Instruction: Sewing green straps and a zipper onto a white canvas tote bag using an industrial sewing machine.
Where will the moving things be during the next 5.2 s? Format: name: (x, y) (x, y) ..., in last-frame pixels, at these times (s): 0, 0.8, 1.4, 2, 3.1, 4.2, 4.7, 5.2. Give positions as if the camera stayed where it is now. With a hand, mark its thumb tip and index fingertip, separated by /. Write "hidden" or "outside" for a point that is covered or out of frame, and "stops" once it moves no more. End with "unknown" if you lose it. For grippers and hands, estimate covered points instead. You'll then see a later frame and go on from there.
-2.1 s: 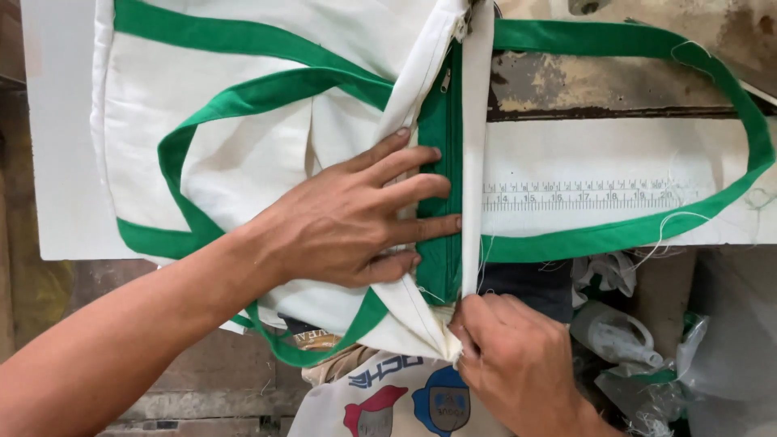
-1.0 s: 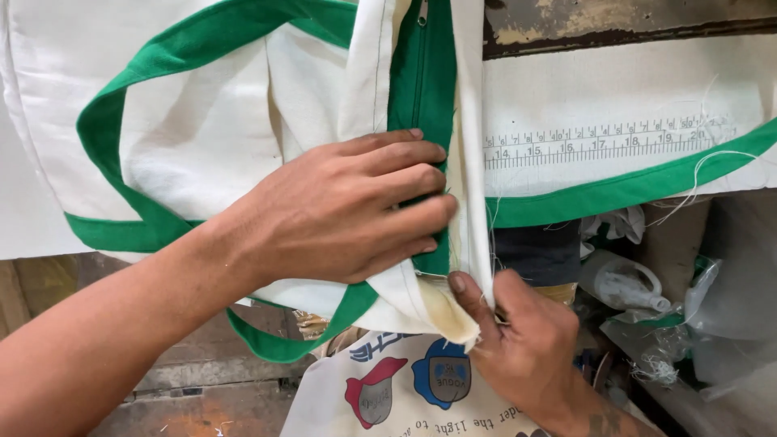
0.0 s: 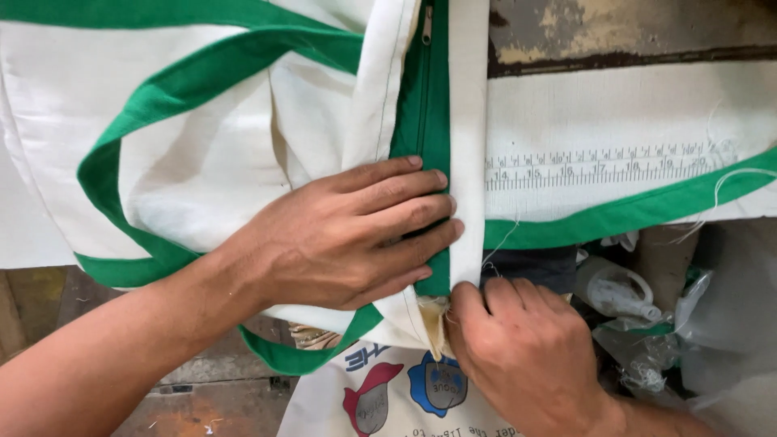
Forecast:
white canvas tote bag with green straps and zipper: (273, 140) (270, 137) (263, 129) (269, 124) (258, 59) (254, 85) (246, 72) (239, 66)
left hand: (437, 271)/(458, 228) (428, 199)/(450, 152) (427, 198)/(461, 137) (438, 194)/(445, 140) (420, 88)/outside (485, 382)/(484, 340) (455, 217)/(433, 164) (430, 172)/(420, 203)
right hand: (458, 292)/(482, 326) (466, 298)/(479, 316) (487, 198)/(531, 199) (455, 184)/(455, 70) (461, 109)/outside (495, 200)/(522, 218) (483, 214)/(532, 139) (490, 179)/(469, 182)

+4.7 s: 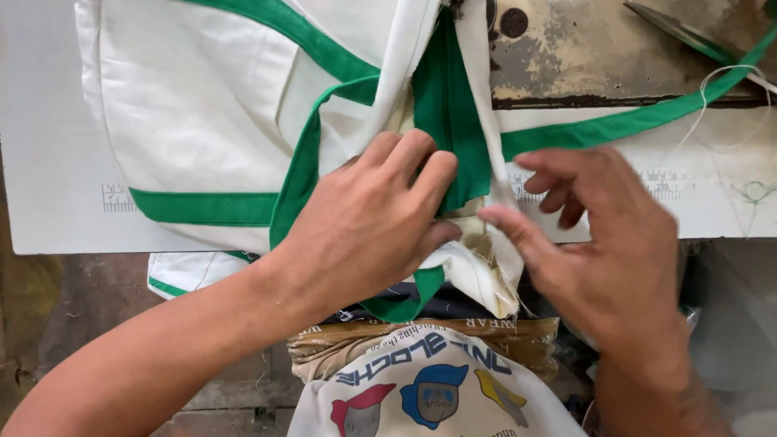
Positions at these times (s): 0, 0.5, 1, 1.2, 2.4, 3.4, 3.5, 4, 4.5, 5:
white canvas tote bag with green straps and zipper: (289, 97) (286, 92) (285, 77) (282, 78) (283, 85) (280, 80) (282, 81) (283, 81) (281, 74) (284, 43)
left hand: (453, 228)/(436, 180) (434, 185)/(424, 211) (428, 214)/(420, 198) (470, 212)/(459, 164) (437, 202)/(455, 142) (438, 215)/(436, 174) (444, 249)/(434, 189) (452, 270)/(435, 229) (446, 200)/(442, 167) (438, 141)/(448, 92)
right hand: (477, 223)/(518, 163) (483, 193)/(466, 196) (487, 212)/(487, 203) (527, 205)/(554, 198) (459, 260)/(471, 270) (455, 185)/(463, 106) (456, 183)/(465, 107) (456, 178)/(464, 101) (452, 177)/(455, 110) (452, 161)/(456, 80)

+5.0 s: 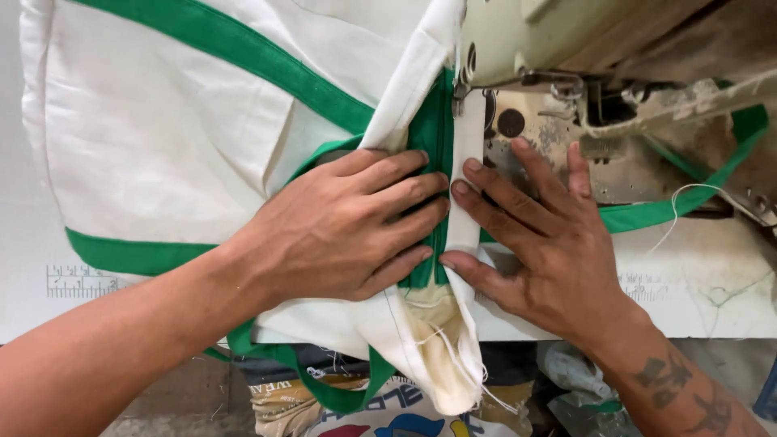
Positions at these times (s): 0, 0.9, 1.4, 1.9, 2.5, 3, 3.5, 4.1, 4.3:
white canvas tote bag with green straps and zipper: (277, 140) (278, 119) (277, 131) (278, 139) (273, 135) (272, 135) (276, 135) (278, 134) (283, 138)
left hand: (435, 253)/(445, 202) (434, 244)/(442, 222) (435, 251)/(450, 216) (438, 249)/(453, 207) (426, 244)/(453, 227) (431, 252)/(453, 227) (430, 259)/(453, 222) (436, 260)/(460, 245) (429, 262)/(464, 247)
right hand: (444, 257)/(453, 188) (477, 284)/(515, 241) (441, 256)/(474, 235) (501, 232)/(499, 261) (477, 238)/(486, 282) (476, 263)/(481, 278) (518, 269)/(567, 236) (482, 285)/(511, 249) (476, 272)/(512, 234)

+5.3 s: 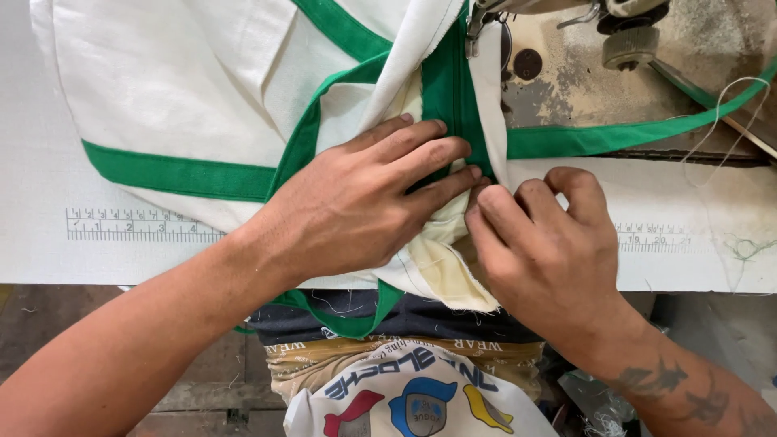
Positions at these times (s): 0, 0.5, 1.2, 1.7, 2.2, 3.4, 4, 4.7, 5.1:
left hand: (442, 198)/(474, 169) (450, 194)/(483, 145) (466, 168)/(485, 128) (476, 135)/(457, 147) (476, 158)/(480, 146) (449, 173)/(466, 164) (452, 184)/(476, 164) (437, 204)/(463, 175) (439, 205)/(474, 160)
right hand: (486, 193)/(493, 211) (489, 192)/(505, 193) (502, 168)/(514, 155) (491, 176)/(501, 153) (501, 169)/(496, 164) (493, 169)/(503, 215) (513, 211)/(553, 172) (466, 238)/(475, 235) (469, 244)/(483, 251)

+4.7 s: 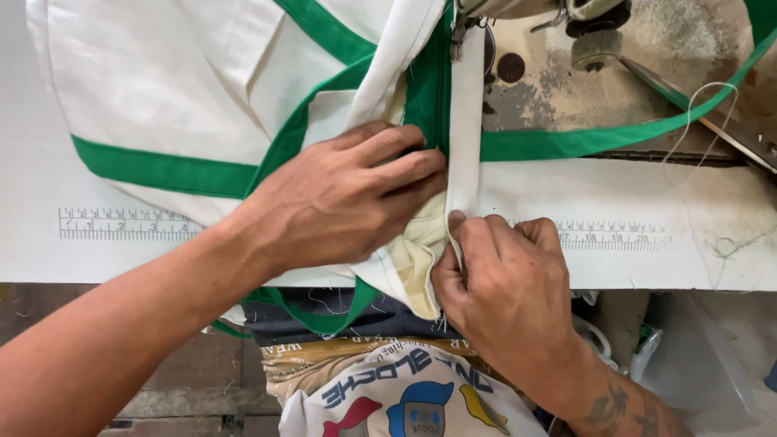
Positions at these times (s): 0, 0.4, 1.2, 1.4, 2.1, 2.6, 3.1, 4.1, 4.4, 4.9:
white canvas tote bag with green straps and zipper: (265, 68) (266, 70) (266, 68) (267, 66) (267, 68) (265, 37) (261, 3) (256, 6) outside outside
left hand: (419, 206)/(444, 178) (420, 207)/(453, 163) (415, 212)/(448, 166) (419, 216)/(447, 167) (413, 212)/(448, 172) (408, 190)/(445, 150) (411, 142)/(446, 108) (412, 148)/(442, 120) (408, 131)/(442, 104) (381, 167)/(425, 55)
right hand: (449, 240)/(457, 236) (452, 245)/(464, 252) (450, 217)/(472, 135) (447, 220)/(500, 116) (450, 218)/(460, 161) (453, 195)/(458, 135) (454, 158)/(470, 88) (456, 182)/(457, 133) (458, 172)/(460, 122) (470, 157)/(463, 102)

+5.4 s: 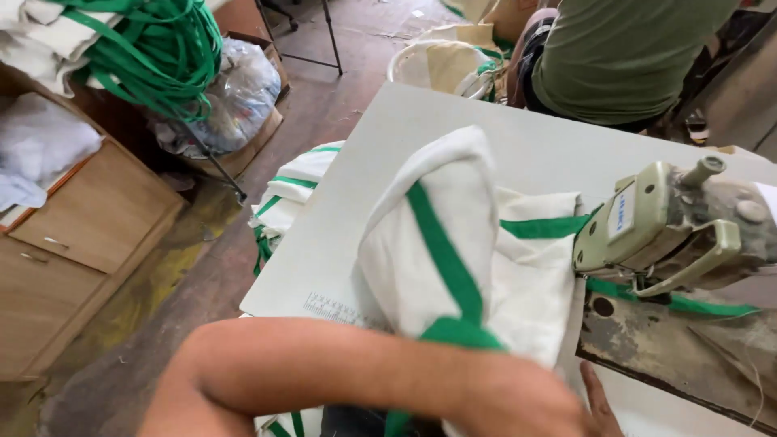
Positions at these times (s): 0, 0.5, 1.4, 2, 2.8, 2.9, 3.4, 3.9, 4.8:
white canvas tote bag with green straps and zipper: (467, 267) (462, 267) (468, 274) (452, 276) (452, 275) (452, 273) (451, 272) (450, 255) (460, 275)
left hand: outside/(555, 436) (530, 353)/(535, 353) (555, 329)/(562, 312) (532, 350)/(520, 342) (532, 357)/(573, 332) (532, 351)/(573, 328) (540, 368)/(567, 329) (542, 343)/(569, 304) (545, 378)/(549, 343)
right hand: (546, 434)/(532, 411) outside (626, 371)/(644, 369) (574, 364)/(592, 374) (557, 367)/(569, 375) (590, 353)/(592, 344) (565, 376)/(576, 336) (574, 357)/(583, 315) (586, 387)/(599, 395)

